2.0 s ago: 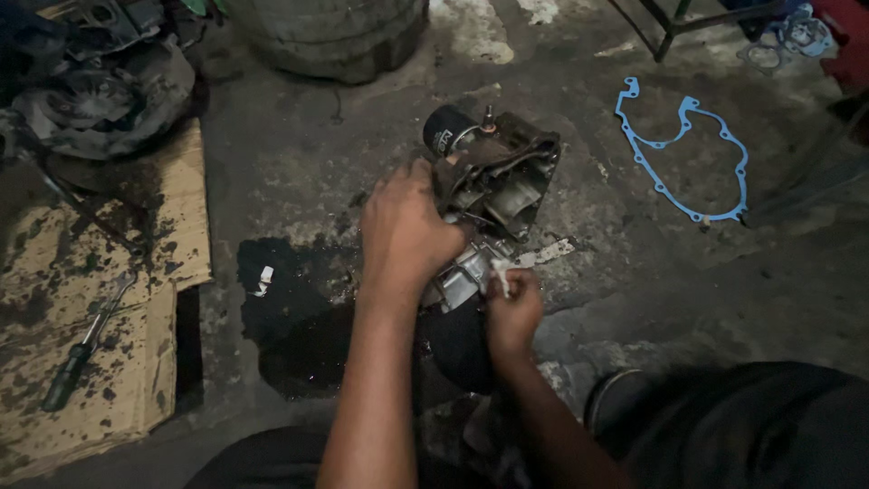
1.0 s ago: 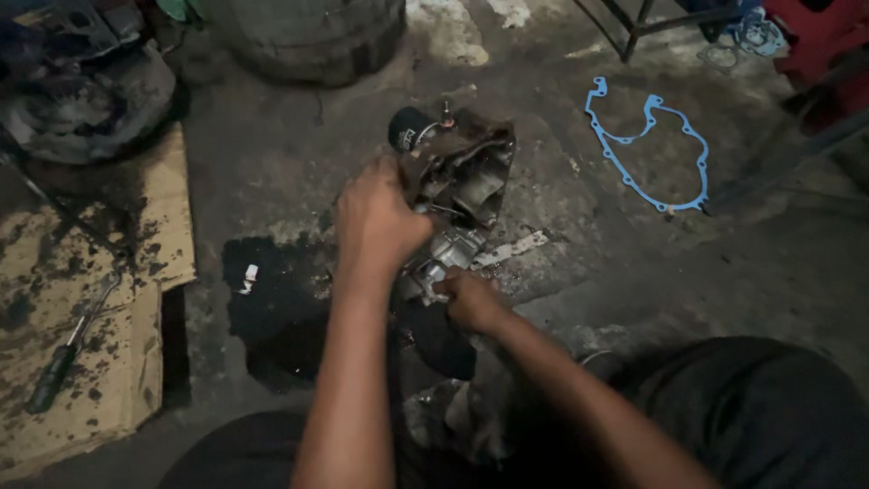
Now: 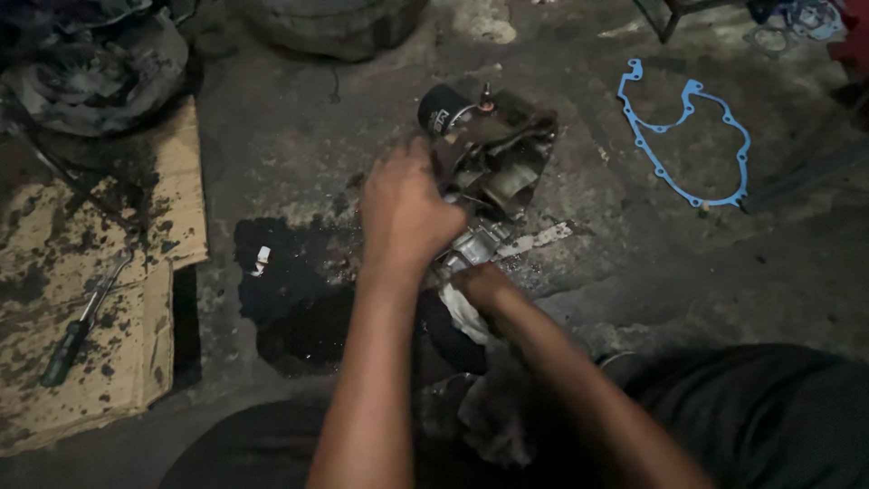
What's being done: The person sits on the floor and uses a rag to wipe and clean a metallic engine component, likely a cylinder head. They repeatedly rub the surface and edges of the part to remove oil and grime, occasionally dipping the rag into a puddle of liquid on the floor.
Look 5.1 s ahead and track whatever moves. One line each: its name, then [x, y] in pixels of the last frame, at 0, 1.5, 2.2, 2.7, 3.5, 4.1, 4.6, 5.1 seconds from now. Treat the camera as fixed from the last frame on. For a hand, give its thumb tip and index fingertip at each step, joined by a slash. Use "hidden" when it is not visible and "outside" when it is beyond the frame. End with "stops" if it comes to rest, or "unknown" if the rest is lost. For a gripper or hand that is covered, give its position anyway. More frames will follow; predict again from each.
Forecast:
metal engine casing: [478, 187] [469, 248] [474, 243] [468, 241] [474, 254] [467, 270] [457, 258] [462, 253]
dirty white rag: [467, 318] [591, 316] [517, 329] [682, 400] outside outside [615, 455] [532, 398]
left hand: [444, 195]/[429, 149] [461, 229]/[456, 188] [470, 227]/[462, 175] [472, 229]/[462, 180] [472, 224]/[459, 173] [479, 237]/[450, 180] [467, 234]/[443, 184] [471, 225]/[450, 177]
right hand: [455, 282]/[452, 287] [675, 170]/[665, 164] [524, 261]/[527, 257] [732, 232]/[719, 219] [820, 327]/[800, 296] [765, 273]/[742, 235] [458, 458]/[452, 447] [506, 336]/[502, 316]

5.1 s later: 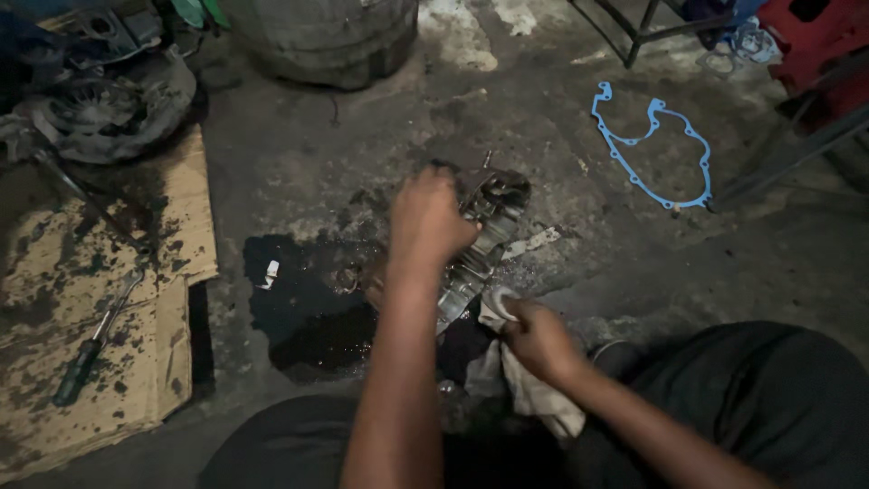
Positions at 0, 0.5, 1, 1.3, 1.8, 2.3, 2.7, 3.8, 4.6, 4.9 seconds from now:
metal engine casing: [462, 247] [456, 243] [459, 237] [454, 235] [455, 253] [449, 240] [448, 238] [445, 247] stops
dirty white rag: [530, 380] [497, 373] [498, 368] [503, 370] [487, 382] [512, 396] [459, 318] [503, 389] [489, 391] [536, 386]
left hand: [468, 222]/[448, 181] [461, 222]/[452, 185] [470, 221]/[450, 174] [462, 219]/[453, 182] [465, 231]/[454, 194] [456, 218]/[446, 183] [450, 217]/[439, 183] [448, 217]/[430, 181] [446, 214]/[432, 180] [450, 220]/[435, 185]
right hand: [502, 326]/[497, 309] [474, 310]/[466, 288] [471, 305]/[467, 281] [464, 303]/[465, 287] [458, 316]/[456, 300] [481, 325]/[473, 307] [465, 328]/[454, 310] [457, 334]/[456, 307] [445, 332]/[454, 318] [472, 349]/[462, 326]

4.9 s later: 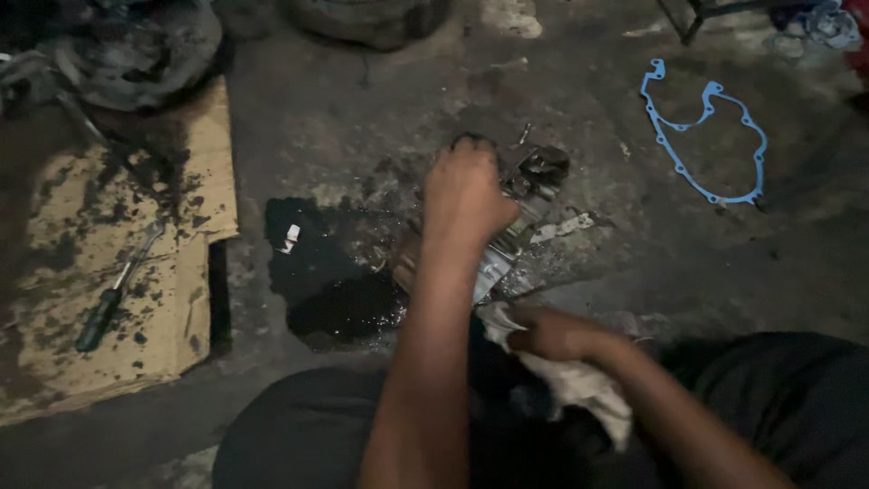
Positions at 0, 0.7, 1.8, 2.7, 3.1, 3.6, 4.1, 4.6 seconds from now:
dirty white rag: [570, 380] [536, 405] [548, 357] [533, 355] [528, 363] [544, 360] [539, 351] [521, 375]
left hand: [501, 199]/[488, 158] [500, 197]/[492, 166] [499, 199]/[491, 161] [506, 198]/[501, 156] [496, 196]/[488, 158] [507, 195]/[469, 161] [492, 190]/[459, 161] [496, 194]/[460, 168]
right hand: [506, 334]/[496, 309] [491, 350]/[476, 318] [520, 309]/[522, 283] [511, 303]/[509, 278] [502, 314]/[499, 298] [520, 299]/[518, 277] [516, 301]/[513, 280] [489, 335]/[478, 311]

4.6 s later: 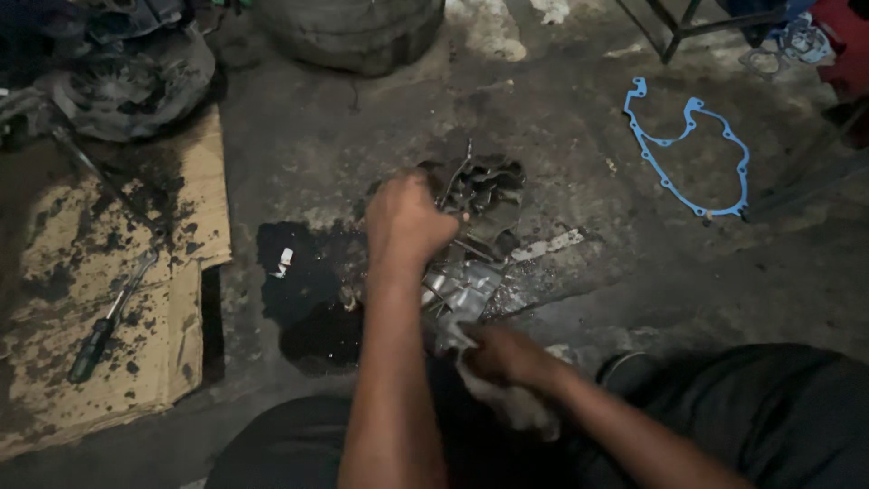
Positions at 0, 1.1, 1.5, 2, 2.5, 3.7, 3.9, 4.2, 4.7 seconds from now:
dirty white rag: [502, 394] [481, 386] [479, 389] [480, 385] [475, 393] [482, 414] [484, 397] [473, 398] [454, 374]
right hand: [469, 355]/[459, 331] [460, 342]/[448, 313] [461, 346]/[447, 322] [469, 347]/[455, 325] [462, 359]/[446, 328] [450, 374]/[438, 338] [462, 359]/[453, 323] [453, 364]/[448, 340] [459, 357]/[446, 333]

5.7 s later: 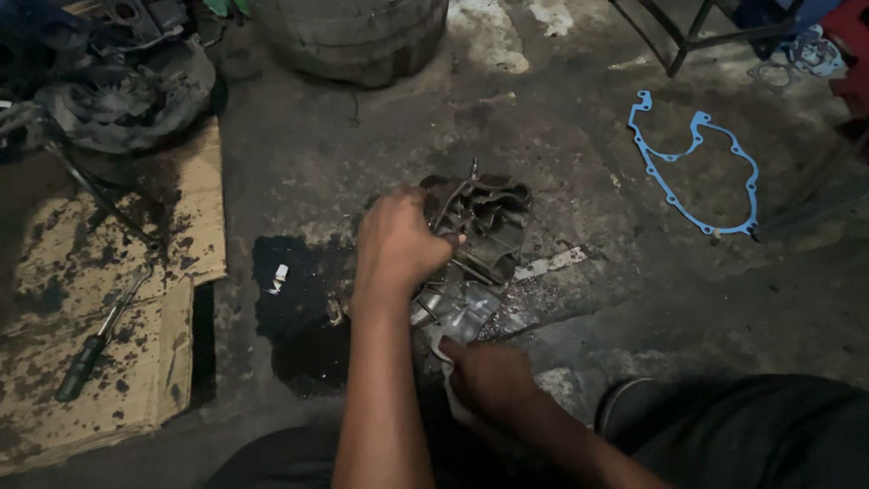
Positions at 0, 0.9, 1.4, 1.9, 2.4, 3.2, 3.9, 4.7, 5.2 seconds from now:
dirty white rag: [455, 391] [448, 409] [490, 386] [485, 378] [490, 392] [491, 442] [469, 404] [459, 393] [472, 397]
right hand: [456, 376]/[445, 351] [452, 385]/[436, 354] [472, 350]/[462, 316] [477, 351]/[477, 327] [475, 347]/[473, 317] [466, 390]/[454, 363] [459, 364]/[457, 339] [445, 344]/[440, 318] [457, 354]/[452, 328]

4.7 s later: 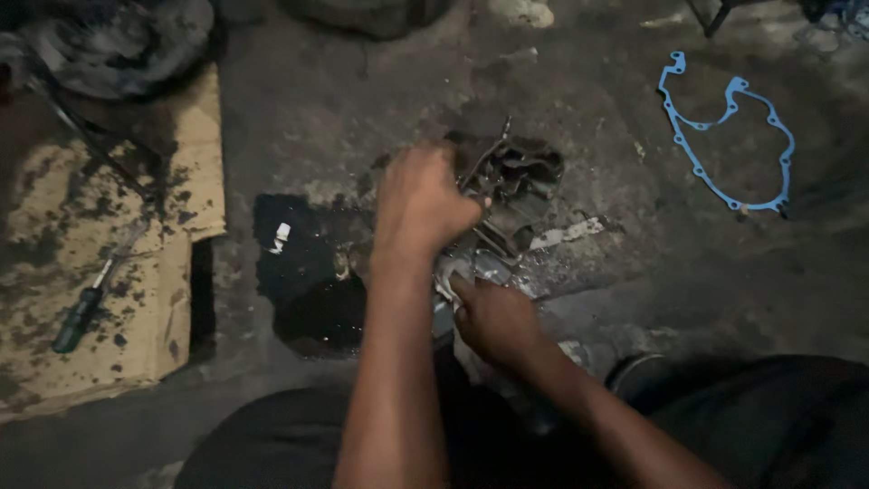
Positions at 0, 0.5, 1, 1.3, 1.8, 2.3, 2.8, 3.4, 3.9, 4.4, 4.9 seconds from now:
dirty white rag: [478, 364] [490, 369] [483, 353] [484, 359] [484, 360] [500, 368] [504, 373] [476, 346] [472, 371] [477, 371] [483, 366]
left hand: [483, 202]/[452, 165] [489, 209]/[459, 176] [483, 206]/[462, 177] [493, 209]/[461, 179] [485, 214]/[458, 188] [492, 205]/[458, 177] [492, 204]/[458, 181] [492, 209]/[458, 184] [490, 205]/[457, 176] stops
right hand: [465, 315]/[461, 290] [477, 327]/[473, 300] [472, 315]/[468, 288] [478, 320]/[474, 295] [477, 321]/[470, 299] [483, 323]/[476, 294] [498, 325]/[498, 305] [469, 326]/[471, 302] [455, 332]/[458, 311] [461, 331]/[460, 312] [472, 336]/[470, 316]

